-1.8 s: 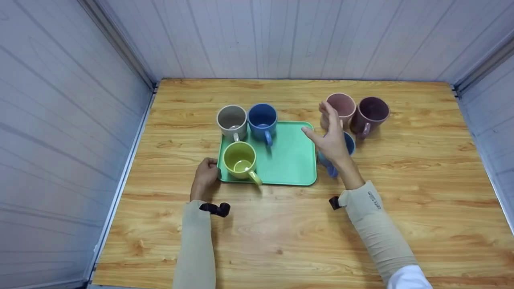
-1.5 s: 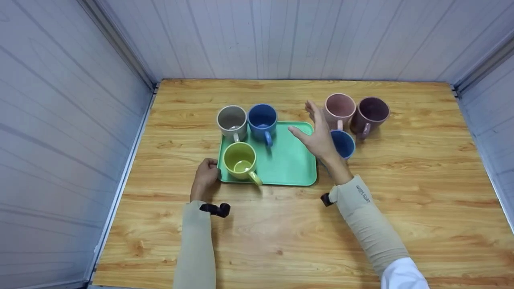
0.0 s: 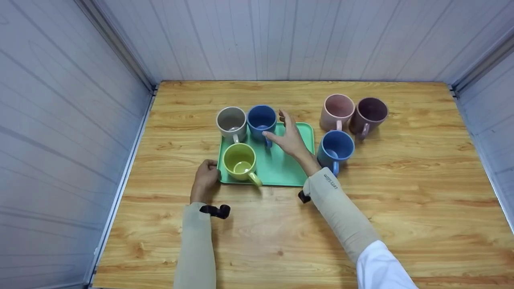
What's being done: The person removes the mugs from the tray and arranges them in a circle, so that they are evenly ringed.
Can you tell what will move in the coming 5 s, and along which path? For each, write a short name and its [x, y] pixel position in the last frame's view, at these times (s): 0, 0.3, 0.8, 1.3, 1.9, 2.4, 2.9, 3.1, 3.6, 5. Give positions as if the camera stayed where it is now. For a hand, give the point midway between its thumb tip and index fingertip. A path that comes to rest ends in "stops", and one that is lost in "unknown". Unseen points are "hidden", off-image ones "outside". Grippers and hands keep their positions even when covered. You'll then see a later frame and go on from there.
blue mug: [262, 123] [262, 123] [262, 123] [262, 122] [263, 124] [263, 121] [270, 115] [274, 114] [284, 112] [331, 116]
right hand: [270, 118] [267, 118] [264, 118] [262, 117] [261, 118] [261, 116] [269, 109] [272, 108] [282, 106] [330, 110]

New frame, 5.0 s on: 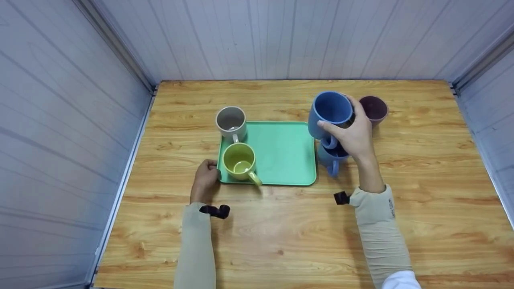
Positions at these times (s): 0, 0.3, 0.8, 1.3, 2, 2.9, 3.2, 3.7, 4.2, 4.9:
blue mug: [330, 115] [341, 118] [354, 120] [367, 123] [380, 128] [379, 142] [376, 145] [373, 148] [370, 150] [369, 151]
right hand: [330, 108] [341, 112] [357, 114] [367, 118] [380, 121] [378, 135] [376, 139] [373, 142] [370, 144] [369, 146]

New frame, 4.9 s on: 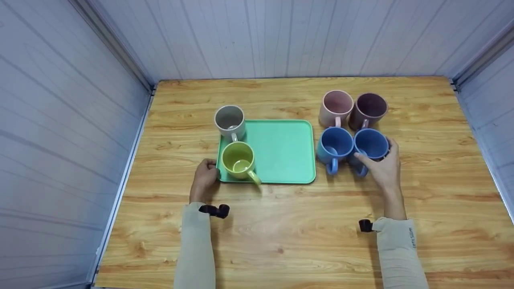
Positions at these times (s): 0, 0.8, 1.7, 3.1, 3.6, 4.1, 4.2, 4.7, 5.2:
right hand: [368, 144] [372, 140] [363, 122] [299, 119] [266, 136] [249, 146] [247, 148] [241, 153] [238, 155]

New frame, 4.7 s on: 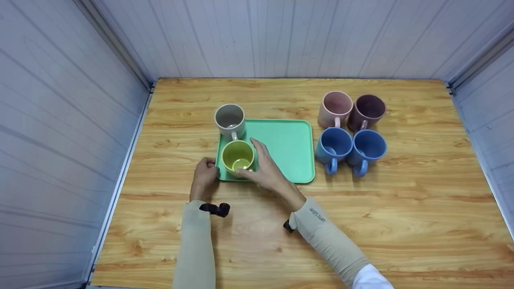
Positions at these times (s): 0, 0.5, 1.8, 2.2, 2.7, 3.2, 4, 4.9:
yellow-green mug: [239, 159] [239, 158] [241, 159] [247, 156] [258, 156] [272, 157] [296, 169] [316, 181]
right hand: [241, 152] [238, 154] [238, 156] [246, 154] [257, 153] [270, 155] [295, 166] [317, 179]

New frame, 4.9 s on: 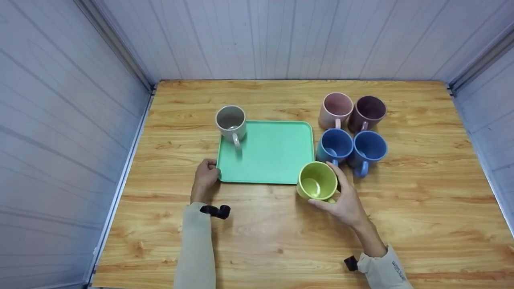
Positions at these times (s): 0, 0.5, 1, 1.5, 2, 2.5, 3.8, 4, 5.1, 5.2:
yellow-green mug: [316, 182] [323, 189] [328, 192] [333, 191] stops
right hand: [317, 180] [324, 187] [329, 189] [333, 189] [335, 189] [336, 189] [339, 187] [342, 183] [318, 145] [314, 142]

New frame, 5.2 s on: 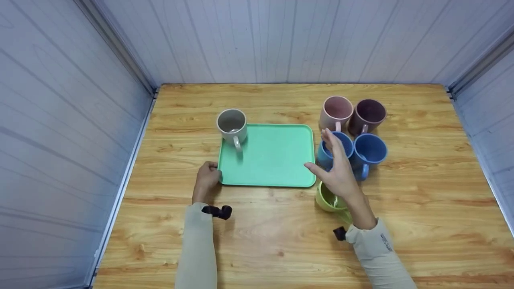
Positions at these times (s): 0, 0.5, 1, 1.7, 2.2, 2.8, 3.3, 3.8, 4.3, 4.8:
right hand: [315, 145] [292, 138] [271, 128] [257, 125] [250, 125] [242, 123] [238, 122] [235, 122] stops

